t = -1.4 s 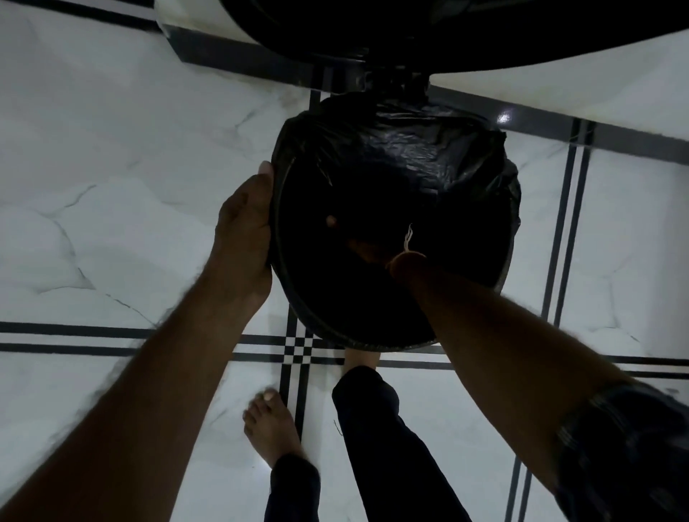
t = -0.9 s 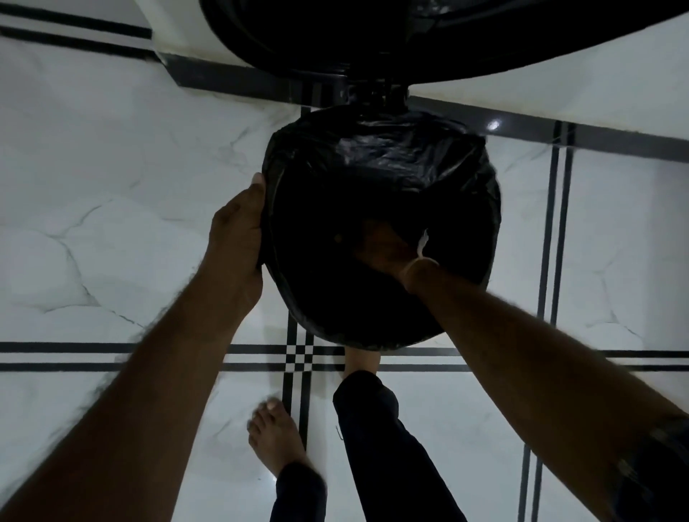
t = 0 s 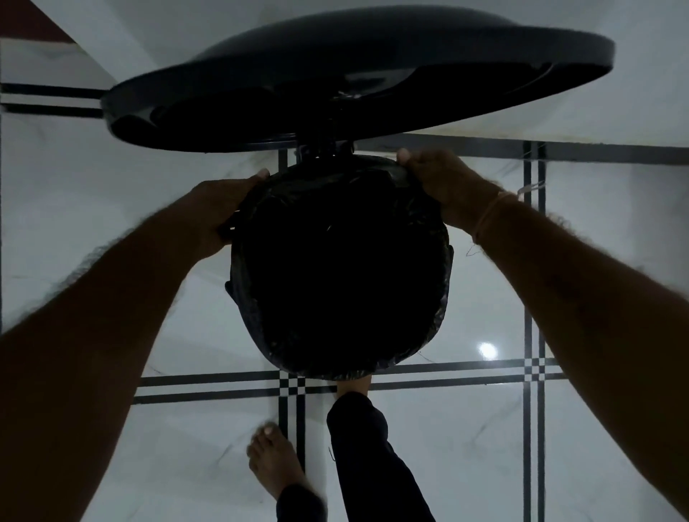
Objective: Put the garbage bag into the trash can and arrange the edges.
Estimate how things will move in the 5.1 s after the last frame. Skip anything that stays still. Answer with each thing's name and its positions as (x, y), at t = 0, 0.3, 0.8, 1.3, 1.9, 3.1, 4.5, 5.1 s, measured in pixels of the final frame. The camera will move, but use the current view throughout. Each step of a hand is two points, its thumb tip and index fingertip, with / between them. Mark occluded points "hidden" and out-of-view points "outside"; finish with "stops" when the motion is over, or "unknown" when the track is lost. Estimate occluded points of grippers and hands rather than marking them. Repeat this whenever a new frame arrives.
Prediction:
left hand: (270, 171)/(274, 192) (257, 209)/(267, 209) (237, 211)/(266, 223) (236, 301)/(262, 297) (248, 324)/(279, 320) (239, 296)/(263, 295) (279, 173)/(288, 178) (265, 165)/(280, 192)
right hand: (401, 154)/(399, 179) (396, 176)/(396, 194) (420, 173)/(411, 207) (456, 282)/(427, 285) (448, 305)/(424, 309) (459, 266)/(429, 269) unknown

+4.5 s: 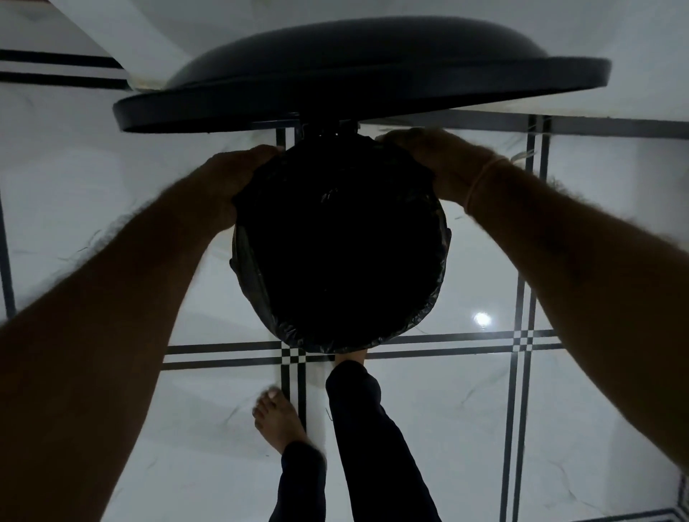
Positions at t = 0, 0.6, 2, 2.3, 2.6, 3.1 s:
black garbage bag: (340, 243) (339, 245) (343, 265) hidden hidden hidden
black trash can lid: (362, 75) (362, 75) (362, 75) (362, 75) (356, 205) (343, 248)
left hand: (276, 155)/(286, 159) (263, 147)/(278, 173) (221, 210)/(224, 214) (49, 112)/(103, 99) (236, 216)/(196, 174) (322, 314)/(244, 264)

